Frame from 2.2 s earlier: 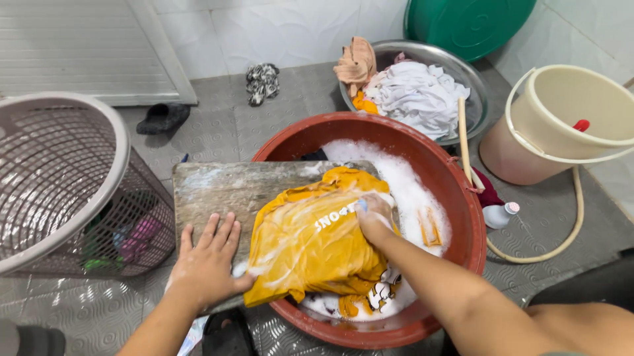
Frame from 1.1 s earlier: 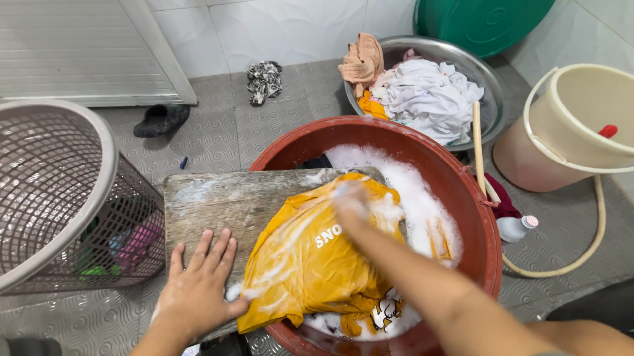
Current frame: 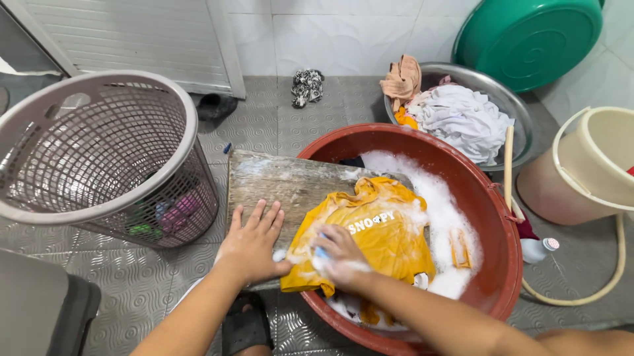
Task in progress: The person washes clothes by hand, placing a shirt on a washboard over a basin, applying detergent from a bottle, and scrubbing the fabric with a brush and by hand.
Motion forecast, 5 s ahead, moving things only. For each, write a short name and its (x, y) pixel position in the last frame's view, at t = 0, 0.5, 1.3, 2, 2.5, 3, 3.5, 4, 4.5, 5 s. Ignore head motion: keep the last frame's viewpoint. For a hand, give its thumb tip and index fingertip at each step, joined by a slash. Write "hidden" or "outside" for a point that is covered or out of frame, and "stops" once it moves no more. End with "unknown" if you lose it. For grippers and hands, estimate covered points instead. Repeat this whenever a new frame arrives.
yellow Snoopy T-shirt: (365, 240) (349, 250) (366, 247) (358, 237) (352, 239) (358, 238) (364, 234) (362, 236) (359, 232) (353, 236)
blue soap bar: (320, 256) (313, 177) (271, 182) stops
orange scrub brush: (460, 249) (460, 249) (470, 247) (398, 221) (403, 213) (363, 224) (312, 254) (305, 263) (353, 226) (397, 224)
left hand: (288, 265)/(279, 211) (288, 267)/(280, 215) (287, 264)/(285, 228) (283, 247)/(283, 246) (277, 257)/(267, 259) (279, 257)/(271, 254) (275, 253)/(278, 246) (274, 254)/(278, 249) (274, 252)/(277, 247) (271, 251)/(272, 247)
right hand: (327, 262)/(324, 250) (308, 182)/(312, 170) (444, 246)/(468, 240) (381, 233)/(384, 211) (372, 226)/(367, 219) (348, 241)/(346, 236) (333, 255)/(325, 247) (363, 244)/(355, 234) (352, 248)/(348, 245) (374, 245)/(367, 234)

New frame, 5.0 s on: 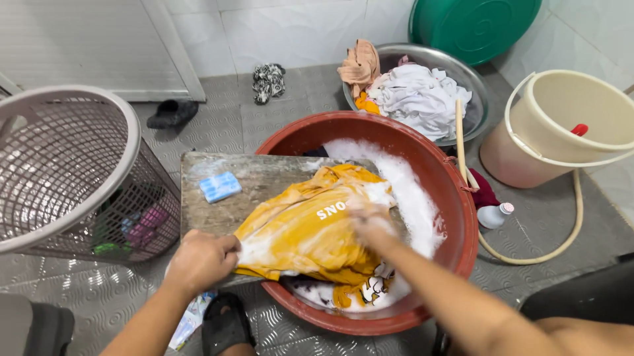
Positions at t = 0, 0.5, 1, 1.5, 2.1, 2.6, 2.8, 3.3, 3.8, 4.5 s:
orange scrub brush: (359, 211) (317, 194) (254, 238) (306, 189) (267, 238) (266, 247) (358, 199) (359, 205) (316, 215) (345, 189)
right hand: (343, 234)/(336, 223) (301, 206)/(308, 214) (261, 235)/(248, 221) (294, 205)/(285, 193) (280, 258)/(268, 236) (286, 250)/(277, 240) (342, 219)/(333, 208) (340, 226)/(334, 218) (309, 235)/(300, 218) (328, 214)/(328, 206)

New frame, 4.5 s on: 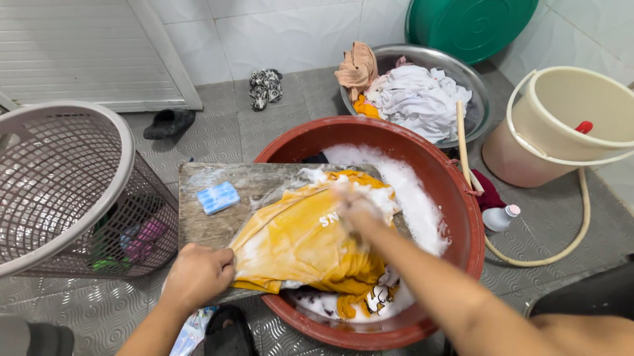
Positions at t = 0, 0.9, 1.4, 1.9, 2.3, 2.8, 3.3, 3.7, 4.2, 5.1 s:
yellow Snoopy T-shirt: (312, 235) (309, 238) (313, 237) (319, 233) (319, 234) (324, 231) (323, 230) (317, 234) (325, 231) (329, 235)
orange scrub brush: (346, 196) (342, 190) (348, 208) (316, 232) (340, 221) (286, 238) (258, 250) (314, 214) (275, 234) (370, 195)
left hand: (231, 267)/(227, 268) (231, 266)/(227, 266) (232, 265)/(227, 266) (231, 264)/(227, 265) (232, 264)/(229, 264) (234, 261)/(229, 261) (228, 265)/(224, 264) (231, 266)/(228, 266) (234, 263)/(230, 263) (305, 210)/(311, 196)
right hand: (330, 221)/(329, 213) (323, 201)/(318, 199) (330, 222)/(326, 212) (322, 247)/(328, 239) (331, 241)/(327, 231) (295, 252)/(297, 236) (295, 242)/(292, 234) (320, 226)/(314, 224) (303, 239)/(297, 230) (363, 211)/(371, 194)

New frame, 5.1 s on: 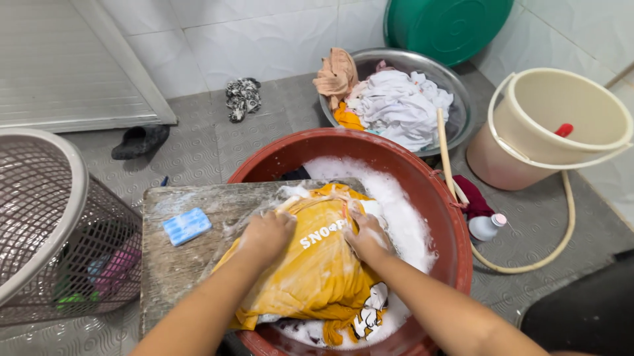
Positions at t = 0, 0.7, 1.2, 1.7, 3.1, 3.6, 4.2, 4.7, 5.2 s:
yellow Snoopy T-shirt: (309, 259) (301, 267) (301, 267) (304, 264) (306, 264) (292, 268) (288, 268) (298, 265) (302, 264)
orange scrub brush: (353, 213) (281, 226) (253, 244) (227, 275) (243, 298) (304, 254) (330, 234) (277, 248) (255, 279)
left hand: (282, 234)/(289, 218) (217, 282)/(205, 271) (211, 286)/(197, 285) (207, 286)/(196, 289) (201, 278)/(192, 280) (192, 263)/(185, 265) (191, 263)/(182, 266) (197, 260)/(190, 261) (200, 264)/(192, 266)
right hand: (345, 230)/(354, 210) (281, 251)/(273, 225) (256, 254)/(251, 248) (256, 266)/(248, 248) (279, 283)/(282, 277) (302, 269)/(295, 266) (315, 254)/(310, 242) (281, 265)/(280, 255) (254, 297)/(243, 274)

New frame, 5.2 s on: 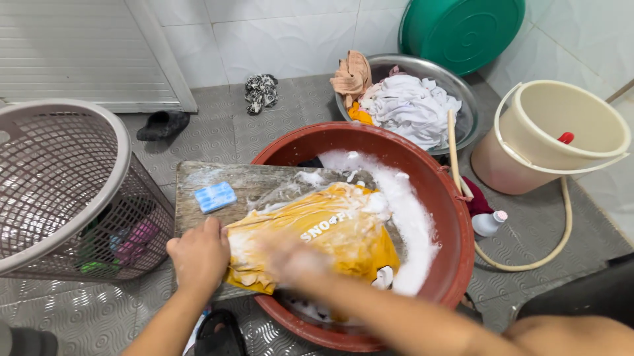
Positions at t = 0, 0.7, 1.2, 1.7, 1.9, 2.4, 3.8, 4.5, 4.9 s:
yellow Snoopy T-shirt: (315, 237) (319, 241) (318, 247) (314, 245) (315, 227) (296, 245) (300, 232) stops
orange scrub brush: (272, 247) (381, 190) (390, 187) (375, 171) (412, 147) (346, 204) (275, 224) (324, 216) (342, 211)
left hand: (224, 230)/(216, 232) (263, 223)/(267, 216) (246, 249)/(243, 249) (223, 257)/(211, 244) (227, 267)/(210, 212) (218, 248)/(217, 234) (255, 239)/(248, 238) (253, 238)/(244, 237) (250, 227)/(245, 222)
right hand: (271, 264)/(262, 242) (379, 190)/(400, 185) (389, 186)/(381, 186) (370, 185)/(372, 186) (409, 157)/(407, 150) (354, 225)/(346, 203) (288, 233)/(285, 198) (319, 231)/(316, 221) (332, 213)/(327, 202)

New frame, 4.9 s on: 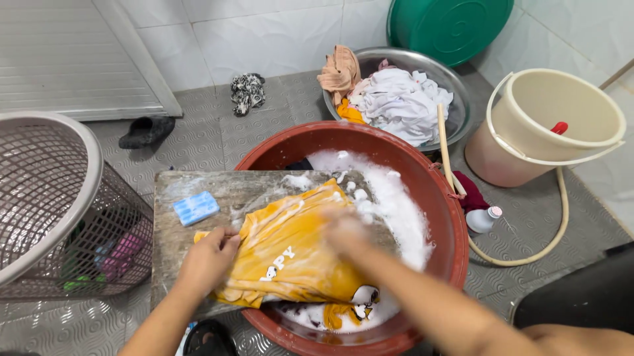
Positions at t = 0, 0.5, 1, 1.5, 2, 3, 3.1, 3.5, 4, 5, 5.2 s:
orange scrub brush: (335, 220) (260, 240) (273, 222) (325, 193) (333, 180) (296, 220) (263, 247) (264, 254) (273, 248) (323, 206) (308, 201)
right hand: (324, 222)/(319, 211) (285, 231)/(282, 221) (278, 214)/(279, 203) (322, 192)/(319, 201) (329, 185)/(327, 186) (297, 229)/(292, 215) (279, 258)/(269, 246) (290, 256)/(284, 239) (288, 255)/(283, 236) (313, 205)/(302, 202) (307, 212)/(300, 205)

